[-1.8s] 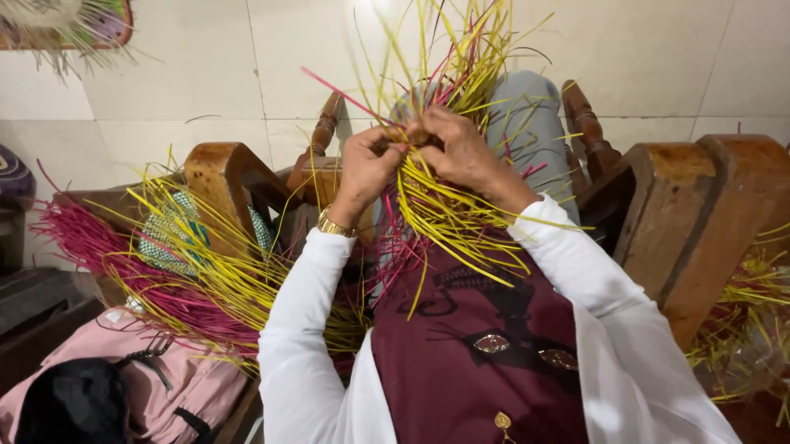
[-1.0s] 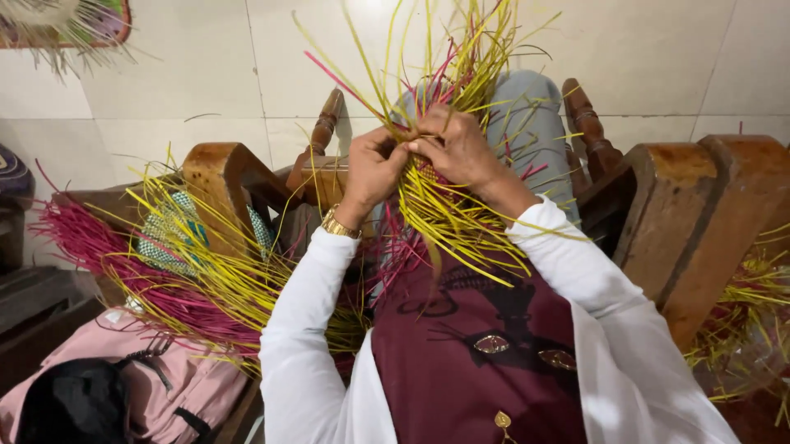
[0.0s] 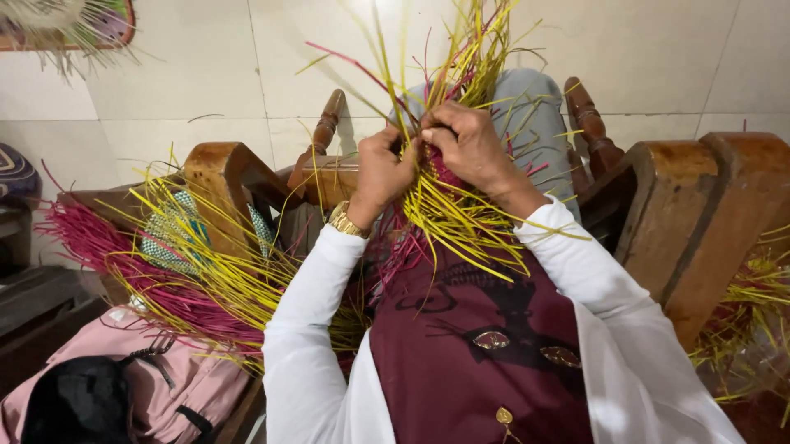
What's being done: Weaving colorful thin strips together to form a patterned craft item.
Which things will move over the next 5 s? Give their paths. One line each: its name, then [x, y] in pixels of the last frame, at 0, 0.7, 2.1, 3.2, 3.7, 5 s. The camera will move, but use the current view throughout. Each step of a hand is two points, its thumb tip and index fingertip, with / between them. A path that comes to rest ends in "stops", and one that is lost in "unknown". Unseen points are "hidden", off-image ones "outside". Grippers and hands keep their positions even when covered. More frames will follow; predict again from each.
yellow and magenta woven piece with loose strips: [442, 158] [450, 142] [444, 150] [440, 156] [445, 149] [439, 149]
right hand: [423, 129]/[422, 133] [428, 165]/[420, 175] [424, 199]/[421, 205] [421, 234]/[420, 227] [435, 227]/[436, 214] [438, 227]/[438, 216]

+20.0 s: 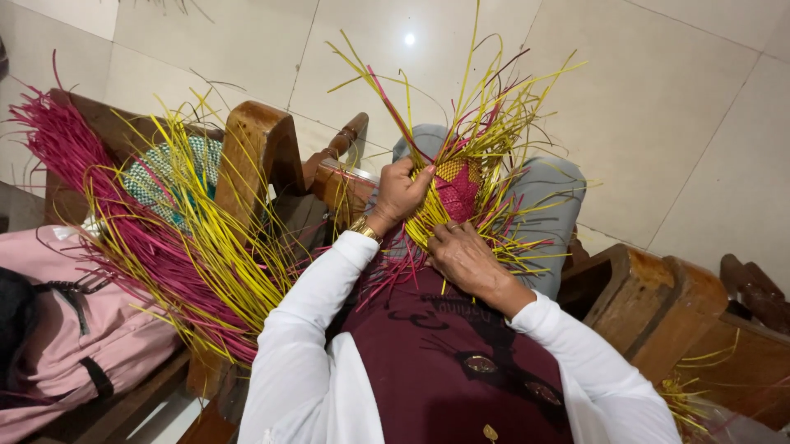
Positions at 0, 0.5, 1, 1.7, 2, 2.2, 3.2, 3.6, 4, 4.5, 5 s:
yellow and magenta woven piece with loose strips: [456, 190] [450, 161] [437, 192] [455, 196] [455, 199] [458, 198] [456, 189] [454, 194] [454, 192] stops
left hand: [431, 167]/[422, 176] [422, 146]/[420, 153] [407, 205]/[401, 220] [431, 199]/[427, 189] [423, 194]/[423, 187] [427, 197]/[424, 188] [426, 196]/[433, 177] [436, 190]/[421, 187] [410, 206]/[402, 202] [423, 199]/[419, 205] [428, 193]/[428, 186]
right hand: [427, 264]/[434, 249] [425, 249]/[435, 237] [435, 259]/[459, 218] [452, 205]/[453, 192] [438, 207]/[434, 196] [434, 205]/[434, 195] [436, 194]/[436, 193] [360, 240]/[361, 240] [443, 199]/[437, 188] [426, 197]/[419, 190] [430, 191]/[434, 189]

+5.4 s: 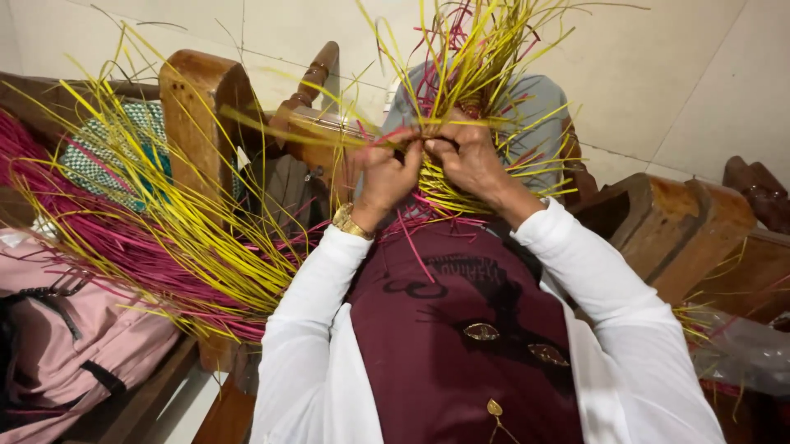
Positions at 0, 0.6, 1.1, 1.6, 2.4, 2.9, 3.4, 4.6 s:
left hand: [420, 142]/[419, 136] [421, 131]/[424, 137] [423, 137]/[425, 131] [424, 141]/[426, 134] [426, 134]/[425, 125] [422, 143]/[415, 139] [412, 146]/[393, 125] [410, 156]/[418, 161]
right hand: [426, 140]/[420, 140] [430, 152]/[426, 153] [427, 116]/[423, 117] [427, 134]/[427, 128] [425, 165]/[419, 173] [438, 149]/[418, 130] [434, 150]/[420, 126] [425, 148]/[396, 130]

